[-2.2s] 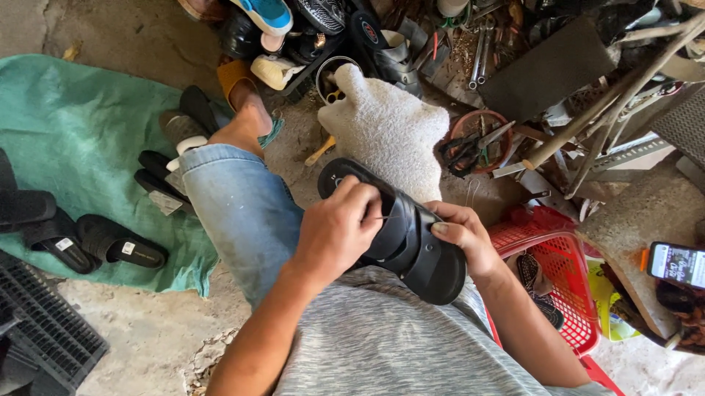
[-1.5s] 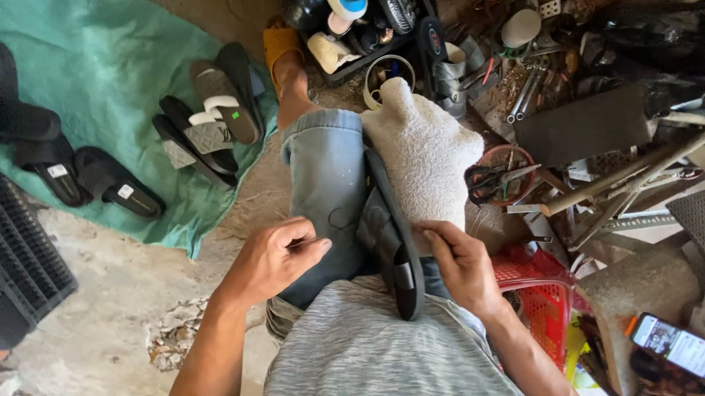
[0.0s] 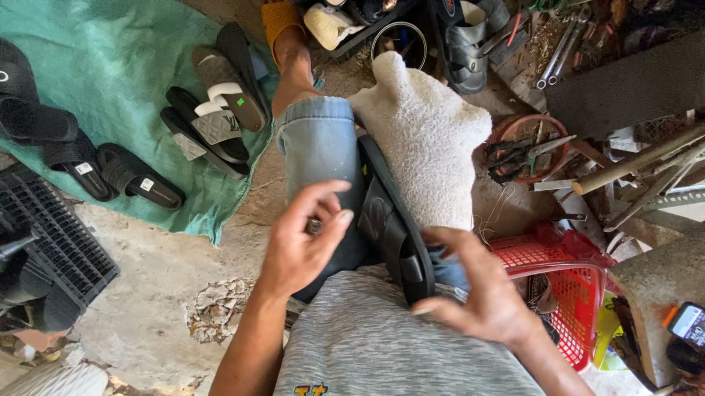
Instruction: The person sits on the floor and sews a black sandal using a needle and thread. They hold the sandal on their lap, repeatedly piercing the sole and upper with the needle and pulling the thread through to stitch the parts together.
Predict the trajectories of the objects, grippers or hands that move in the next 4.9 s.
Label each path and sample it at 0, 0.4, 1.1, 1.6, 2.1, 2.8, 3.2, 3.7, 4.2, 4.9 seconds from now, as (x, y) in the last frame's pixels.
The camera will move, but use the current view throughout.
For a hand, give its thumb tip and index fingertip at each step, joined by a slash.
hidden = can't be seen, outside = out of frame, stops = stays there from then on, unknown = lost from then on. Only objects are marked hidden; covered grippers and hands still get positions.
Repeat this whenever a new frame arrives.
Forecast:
black strapped sandal: (393, 223) (427, 230) (444, 221) (445, 222) (447, 223) (418, 236) (374, 240) (389, 235) stops
sewing needle with thread: hidden (323, 215) (448, 198) (456, 187) (459, 185) (378, 228) (340, 247) (366, 242) (370, 238) (354, 245)
left hand: (347, 219)/(350, 197) (320, 241)/(325, 206) (413, 221)/(433, 203) (437, 206)/(447, 181) (434, 196)/(420, 204) (364, 235)/(368, 227) (331, 243)/(332, 233) (356, 238)/(358, 225) (363, 233)/(363, 219) (351, 240)/(347, 232)
right hand: (425, 303)/(430, 239) (488, 258)/(476, 220) (498, 194)/(476, 185) (494, 192)/(473, 185) (494, 192)/(470, 182) (459, 287)/(461, 235) (405, 315)/(408, 258) (428, 294)/(413, 254) (423, 285)/(411, 249) (415, 293)/(406, 257)

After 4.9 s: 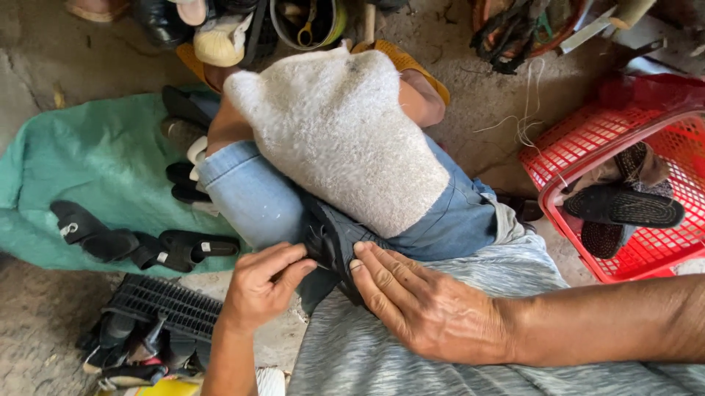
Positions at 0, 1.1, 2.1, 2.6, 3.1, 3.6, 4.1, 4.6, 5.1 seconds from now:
black strapped sandal: (339, 244) (339, 253) (346, 254) (337, 256) (326, 286) (361, 269) (342, 242) (382, 219) (392, 216)
sewing needle with thread: (322, 265) (286, 275) hidden hidden (263, 272) (279, 257) (261, 253) (301, 244) (358, 223)
left hand: (315, 263)/(309, 256) (302, 276)/(292, 271) (328, 270)/(289, 245) (281, 280)/(264, 273) (277, 281)/(244, 269) (300, 267)/(278, 239) (294, 258)/(290, 279) (315, 234)/(309, 231) (325, 235)/(337, 222)
right hand: (384, 304)/(356, 272) (372, 282)/(360, 281) (372, 259)/(321, 236) (357, 258)/(343, 246) (274, 277)/(260, 259) (280, 246)/(291, 242) (362, 270)/(332, 207) (411, 220)/(394, 194) (417, 192)/(398, 183)

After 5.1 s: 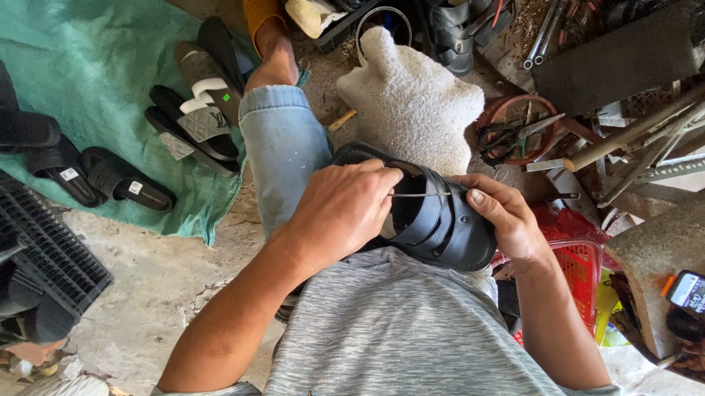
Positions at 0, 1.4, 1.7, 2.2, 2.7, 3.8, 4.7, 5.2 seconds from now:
black strapped sandal: (421, 211) (391, 215) (391, 215) (391, 215) (386, 213) (361, 220) (364, 215) (367, 209)
sewing needle with thread: (416, 195) (278, 229) hidden hidden hidden (352, 231) (361, 223) (378, 208)
left hand: (383, 193)/(394, 189) (297, 235)/(293, 251) (307, 237)/(288, 256) (301, 230)/(294, 251) (277, 219)/(267, 190) (335, 276)/(341, 243) (338, 266)/(359, 227) (354, 222)/(379, 207)
right hand: (466, 193)/(441, 186) (454, 225)/(471, 247) (540, 231)/(542, 248) (442, 242)/(428, 224) (412, 294)/(417, 223) (371, 306)/(390, 232) (382, 286)/(401, 222) (393, 282)/(405, 214)

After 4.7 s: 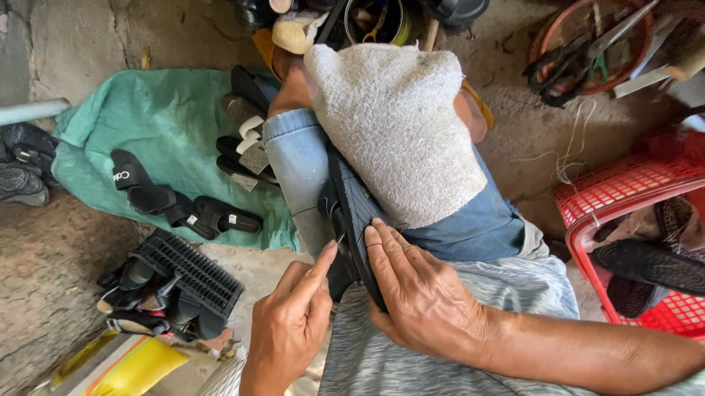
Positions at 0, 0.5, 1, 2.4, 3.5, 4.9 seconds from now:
black strapped sandal: (350, 225) (359, 215) (361, 209) (354, 217) (334, 237) (344, 230)
sewing needle with thread: (338, 239) (353, 220) (361, 212) (351, 225) hidden (337, 242)
left hand: (323, 284)/(334, 245) (332, 239)/(348, 221) (344, 237)/(355, 212) (342, 236)/(346, 218) (325, 244)/(326, 250) (345, 247)/(335, 248)
right hand: (374, 296)/(368, 233) (392, 288)/(378, 222) (396, 283)/(385, 214) (375, 289)/(372, 223) (358, 216)/(362, 214) (379, 211)/(375, 222)

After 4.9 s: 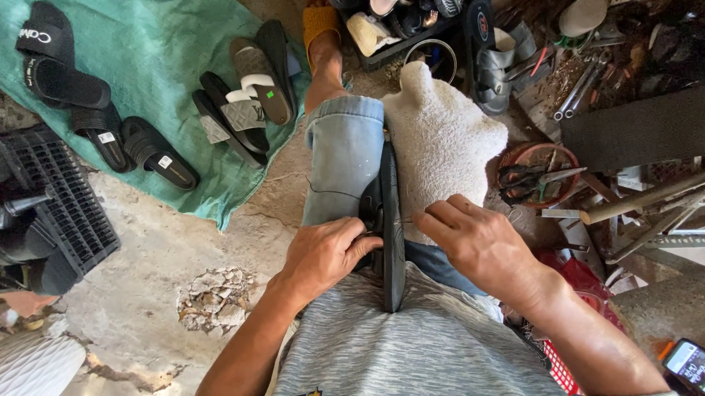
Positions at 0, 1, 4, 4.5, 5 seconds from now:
black strapped sandal: (386, 225) (389, 227) hidden hidden (404, 188)
sewing needle with thread: (369, 234) (354, 252) hidden (407, 190) hidden
left hand: (380, 241)/(359, 239) (347, 260)/(327, 272) (384, 205)/(381, 211) (390, 208)/(384, 214) (407, 234)/(424, 208)
right hand: (438, 221)/(425, 230) (450, 277)/(442, 252) unknown

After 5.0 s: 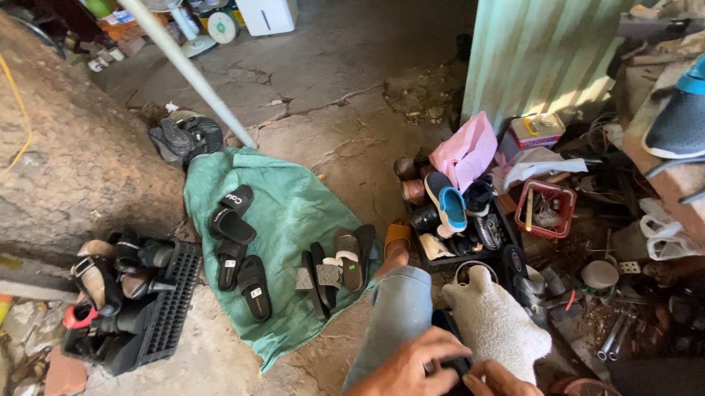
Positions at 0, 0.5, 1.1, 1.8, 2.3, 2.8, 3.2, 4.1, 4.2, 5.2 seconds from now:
black strapped sandal: (452, 352) (440, 365) (443, 364) (447, 369) (447, 369) (447, 369) (447, 369) (452, 373) (454, 376) (472, 384)
sewing needle with thread: hidden hidden (392, 325) hidden hidden (437, 366) (435, 373) (432, 375) (438, 377) (466, 378)
left hand: (454, 372)/(468, 357) (424, 353)/(423, 363) (420, 343)/(421, 353) (246, 342)/(262, 330) (452, 368)/(454, 372) (415, 376)/(415, 395) (429, 386)/outside (421, 386)/outside (428, 388)/outside (431, 395)/(455, 371)
right hand: (467, 374)/(470, 382) (470, 369)/(456, 336) (453, 365)/(453, 327) (480, 368)/(479, 331) (503, 377)/(518, 332) outside/(473, 393) outside outside outside outside

